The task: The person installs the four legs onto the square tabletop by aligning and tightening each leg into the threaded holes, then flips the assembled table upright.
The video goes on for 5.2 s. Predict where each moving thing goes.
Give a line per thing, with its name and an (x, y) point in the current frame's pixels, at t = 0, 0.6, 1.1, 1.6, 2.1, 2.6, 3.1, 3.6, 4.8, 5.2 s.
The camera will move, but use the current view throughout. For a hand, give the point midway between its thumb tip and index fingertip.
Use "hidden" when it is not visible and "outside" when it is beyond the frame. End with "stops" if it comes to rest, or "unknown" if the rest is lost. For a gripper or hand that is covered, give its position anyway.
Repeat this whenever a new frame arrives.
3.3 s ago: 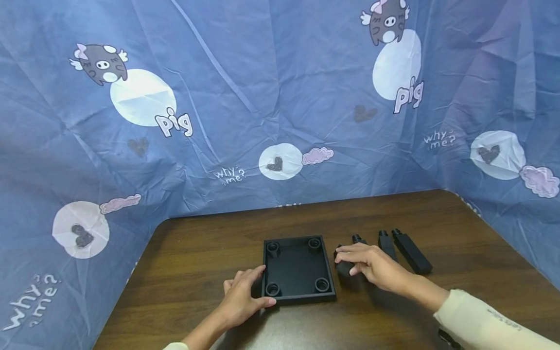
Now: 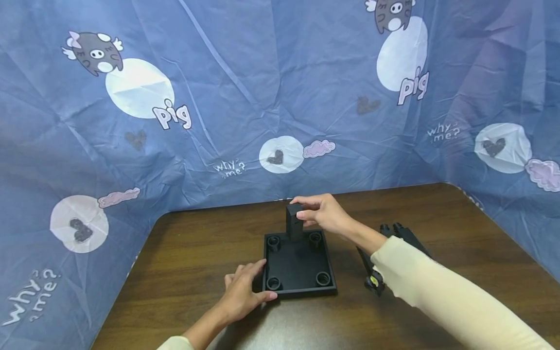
black square table leg: (295, 223) (277, 224) (273, 226) stops
right hand: (291, 207) (275, 207) (270, 209) (266, 214) (261, 214) (260, 216) (260, 212) (262, 214) (264, 214) (266, 217)

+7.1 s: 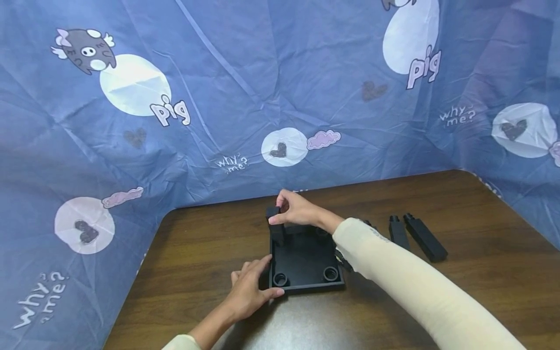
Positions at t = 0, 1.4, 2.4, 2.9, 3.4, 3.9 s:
right hand: (272, 212) (268, 211) (291, 210) (315, 218) (340, 223) (357, 235)

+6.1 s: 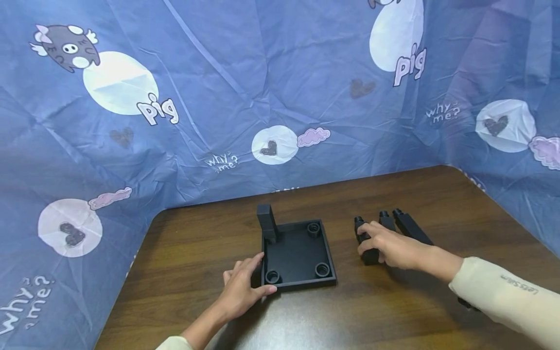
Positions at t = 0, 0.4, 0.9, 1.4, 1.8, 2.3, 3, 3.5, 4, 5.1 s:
black square table leg: (366, 242) (363, 234) (363, 213) (360, 210) (345, 208) (327, 207) (314, 213) stops
right hand: (362, 250) (353, 230) (358, 204) (355, 200) (341, 197) (323, 198) (309, 202) (308, 205) (303, 201) (305, 205)

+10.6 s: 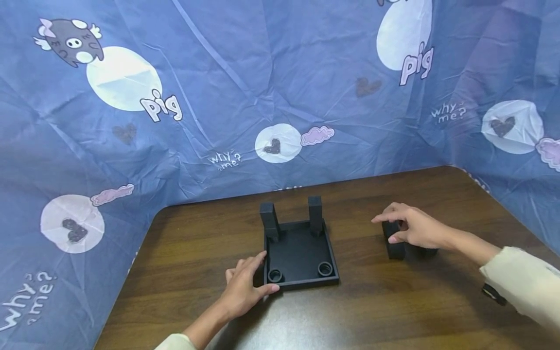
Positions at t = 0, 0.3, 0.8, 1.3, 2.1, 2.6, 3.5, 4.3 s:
black square table leg: (393, 237) (393, 237) (393, 236) (390, 235) (392, 235) (392, 235) (379, 216) (351, 216)
right hand: (372, 229) (383, 235) (392, 244) (390, 249) (391, 245) (388, 233) (371, 208) (345, 205)

